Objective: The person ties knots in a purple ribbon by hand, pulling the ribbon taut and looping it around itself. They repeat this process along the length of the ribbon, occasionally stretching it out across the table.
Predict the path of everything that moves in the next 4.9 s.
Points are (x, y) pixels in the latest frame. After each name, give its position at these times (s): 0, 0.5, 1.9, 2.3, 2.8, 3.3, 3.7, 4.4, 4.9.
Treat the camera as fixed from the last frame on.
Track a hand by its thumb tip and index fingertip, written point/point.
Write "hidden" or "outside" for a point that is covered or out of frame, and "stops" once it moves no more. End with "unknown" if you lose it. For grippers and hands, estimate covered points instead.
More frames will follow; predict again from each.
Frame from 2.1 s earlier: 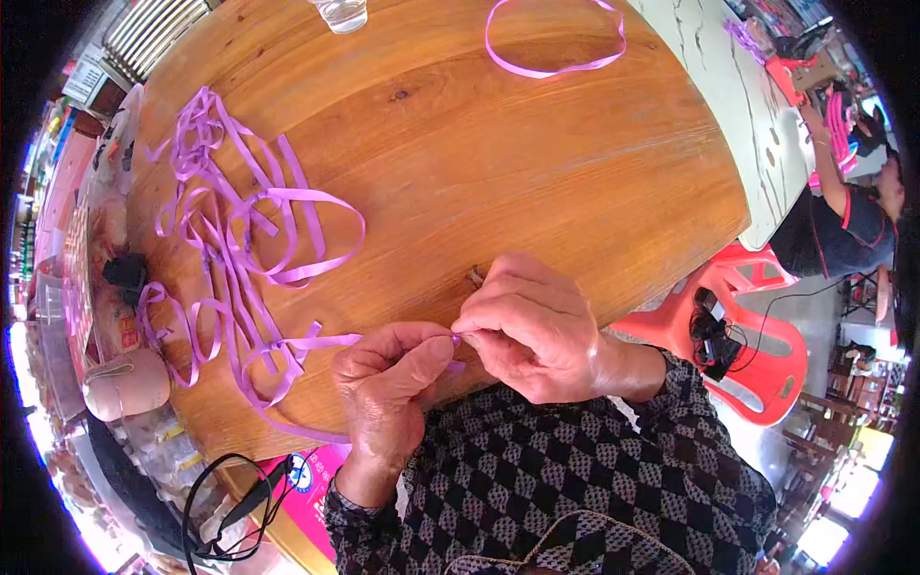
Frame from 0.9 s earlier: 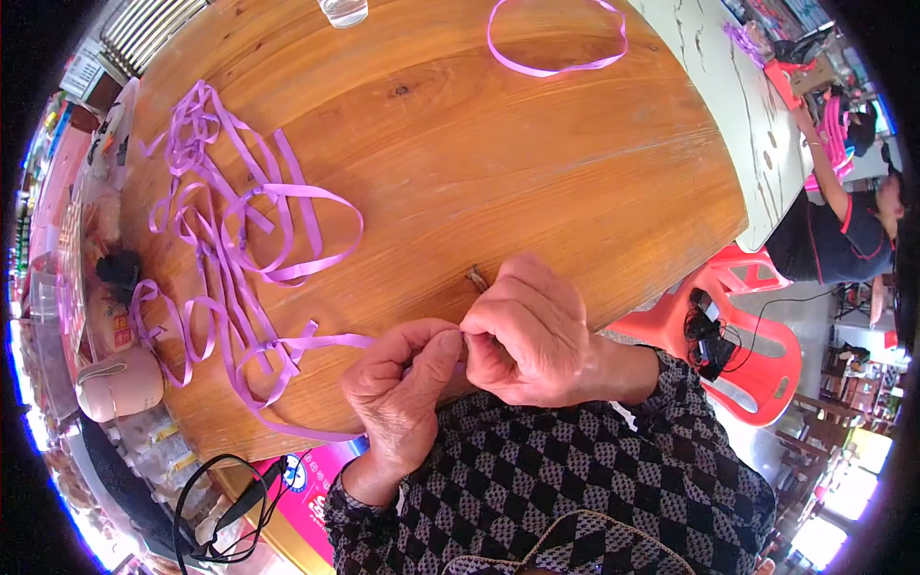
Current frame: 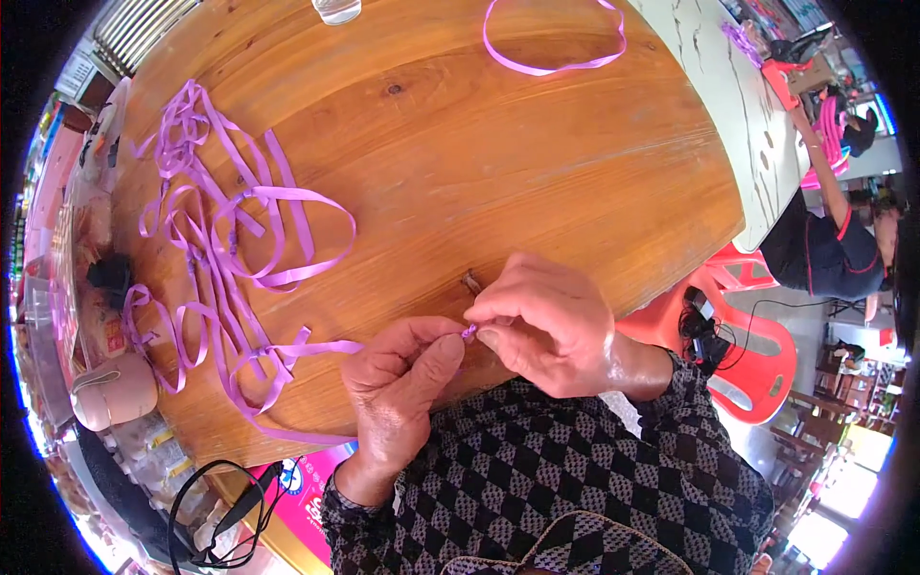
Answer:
purple ribbon: (469, 332) (469, 333) (266, 354) (384, 340) (390, 323) (432, 370) (438, 370) (437, 355) (445, 338)
left hand: (451, 340)/(457, 331) (448, 337)/(456, 332) (41, 357)/(49, 325) (344, 344)/(310, 293) (405, 376)/(409, 320) (459, 372)/(453, 340) (443, 369)/(435, 355) (417, 335)/(433, 338) (429, 351)/(443, 332)
right hand: (487, 328)/(480, 315) (480, 327)/(475, 309) (439, 364)/(413, 296) (437, 361)/(433, 358) (457, 345)/(466, 336) (458, 359)/(458, 346) (459, 351)/(462, 328) (462, 342)/(455, 313) (466, 341)/(470, 325)

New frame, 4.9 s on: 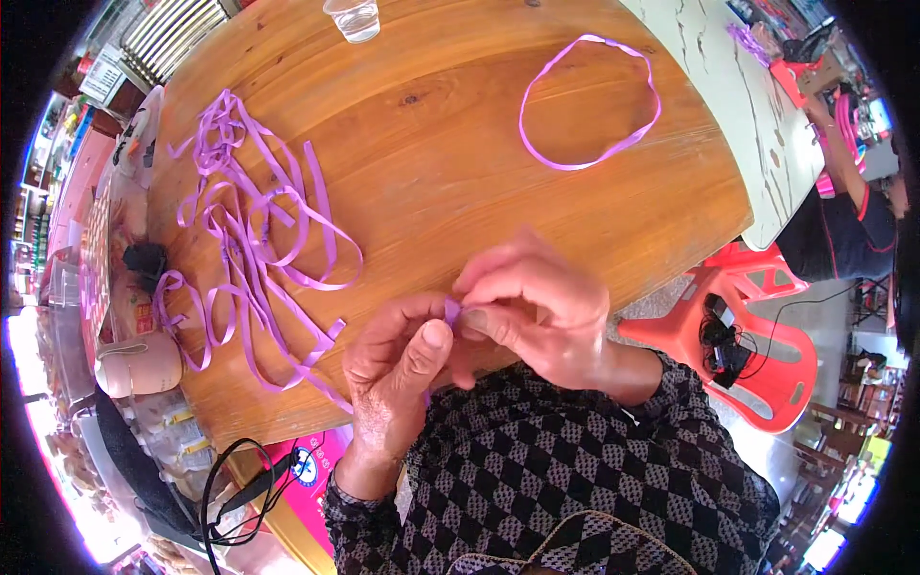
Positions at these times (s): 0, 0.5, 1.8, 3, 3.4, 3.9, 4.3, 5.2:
purple ribbon: (450, 312) (449, 312) (470, 322) (472, 326) (473, 333) (479, 345) (482, 349) (459, 333)
left hand: (434, 320)/(449, 308) (417, 313)/(439, 308) (463, 326)/(460, 324) (462, 336)/(447, 312) (457, 337)/(449, 326) (464, 340)/(460, 326) (469, 340)/(468, 335) (443, 330)/(448, 327)
right hand: (470, 316)/(472, 300) (465, 331)/(476, 317) (478, 324)/(492, 316) (470, 342)/(469, 318) (487, 326)/(473, 296) (490, 322)/(492, 321) (487, 319)/(488, 322) (485, 351)/(481, 306)

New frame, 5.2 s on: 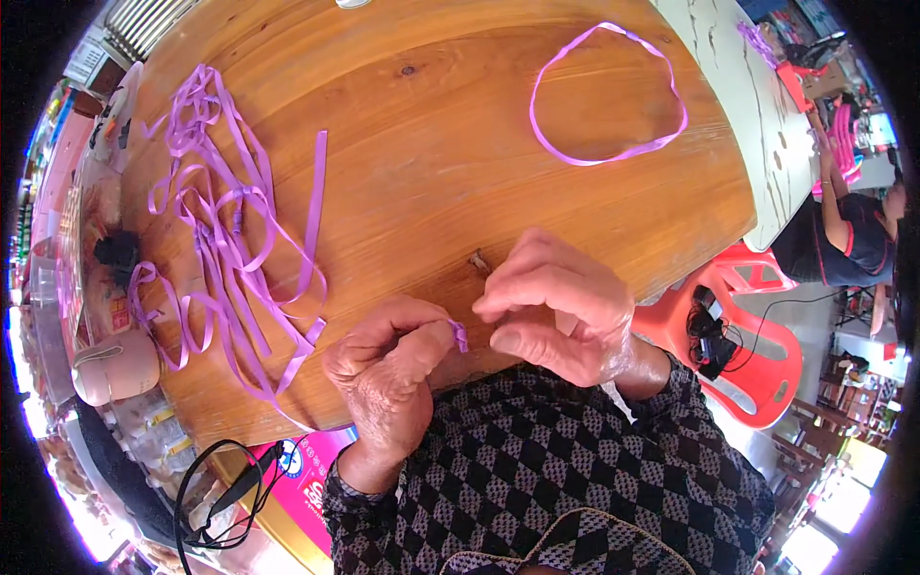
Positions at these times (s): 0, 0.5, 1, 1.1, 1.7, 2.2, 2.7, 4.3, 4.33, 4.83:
purple ribbon loop: (609, 160) (609, 160) (609, 160) (609, 160) (604, 240) (593, 260) (823, 177) hidden hidden hidden
purple ribbon: (459, 335) (463, 325) (467, 300) (466, 295) (454, 284) (421, 277) (431, 283) (501, 335) stops
left hand: (441, 331)/(447, 328) (441, 318)/(449, 317) (459, 308)/(460, 296) (456, 306)/(456, 294) (435, 286)/(433, 286) (421, 280)/(417, 278) (413, 287)/(413, 291) (483, 331)/(477, 328) (482, 332)/(475, 328) (497, 338)/(489, 334)
right hand: (489, 358)/(487, 311) (467, 334)/(468, 302) (480, 297)/(488, 287) (479, 295)/(488, 288) (671, 133)/(674, 124) (721, 178)/(719, 184) (814, 127)/(809, 123) (517, 324)/(532, 320) (519, 322)/(534, 321) (520, 321)/(511, 318)

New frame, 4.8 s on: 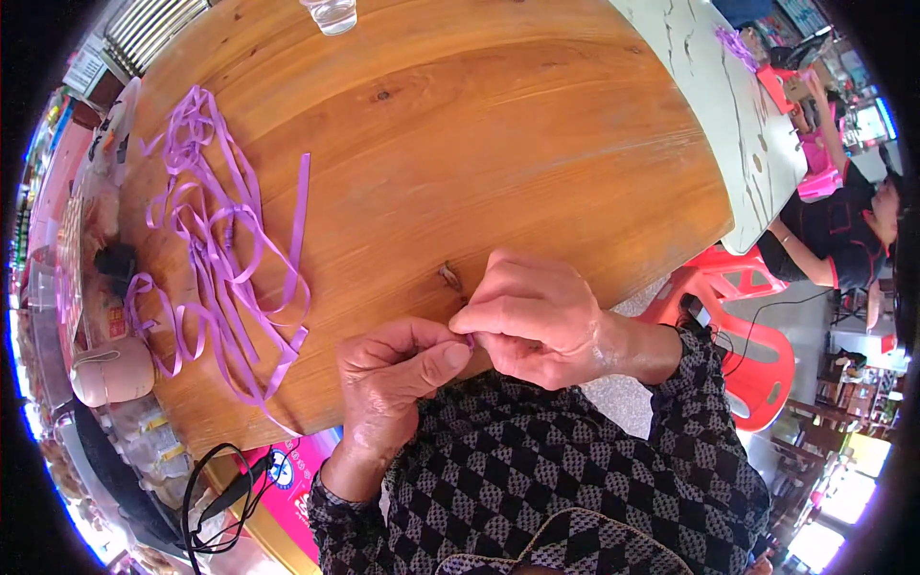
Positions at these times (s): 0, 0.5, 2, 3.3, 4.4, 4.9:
purple ribbon: (471, 341) (465, 360) (526, 164) (439, 251) (445, 317) (431, 327)
left hand: (461, 344)/(456, 341) (445, 358)/(437, 355) (431, 299)/(412, 270) (203, 364)/(201, 354) (353, 336)/(345, 303) (419, 337)/(414, 313)
right hand: (485, 328)/(472, 324) (497, 342)/(500, 347) (462, 272)/(448, 259) (748, 155)/(745, 149) (537, 267)/(523, 249) (449, 334)/(442, 312)

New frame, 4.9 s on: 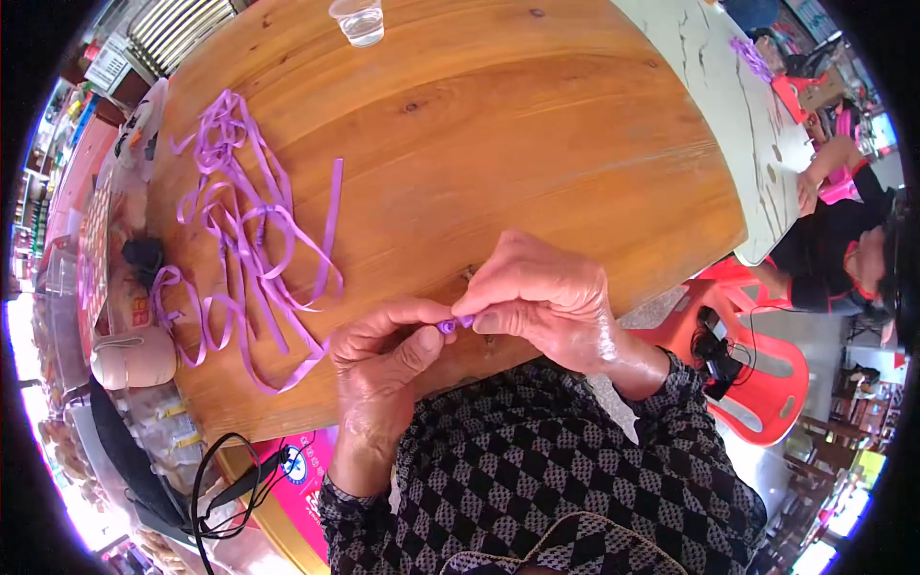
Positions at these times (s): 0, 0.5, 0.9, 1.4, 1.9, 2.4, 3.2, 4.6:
left hand: (442, 333)/(438, 310) (447, 341)/(444, 321) (450, 334)/(449, 319) (451, 346)/(447, 341) (441, 332)/(444, 317) (445, 316)/(457, 314) (447, 316)/(451, 327) (458, 330)/(455, 318)

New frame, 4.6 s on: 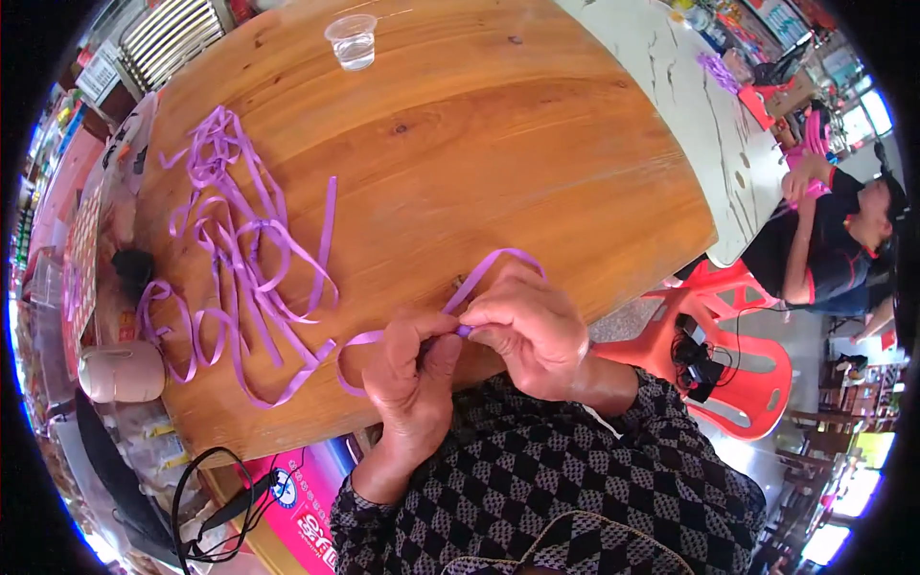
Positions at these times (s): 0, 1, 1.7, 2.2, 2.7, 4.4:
purple ribbon: (461, 325) (697, 79) hidden hidden hidden hidden
purple ribbon: (287, 239) (287, 239) (275, 247) (349, 353) (356, 265) (329, 295)
left hand: (451, 336)/(448, 324) (359, 346)/(329, 316) (342, 332)/(343, 314) (300, 345)/(286, 343) (151, 322)/(150, 318) (466, 359)/(450, 310)
right hand: (468, 337)/(470, 316) (695, 124)/(697, 121) (422, 281)/(398, 278) (421, 369)/(412, 361) (534, 216)/(527, 208) (492, 333)/(468, 317)

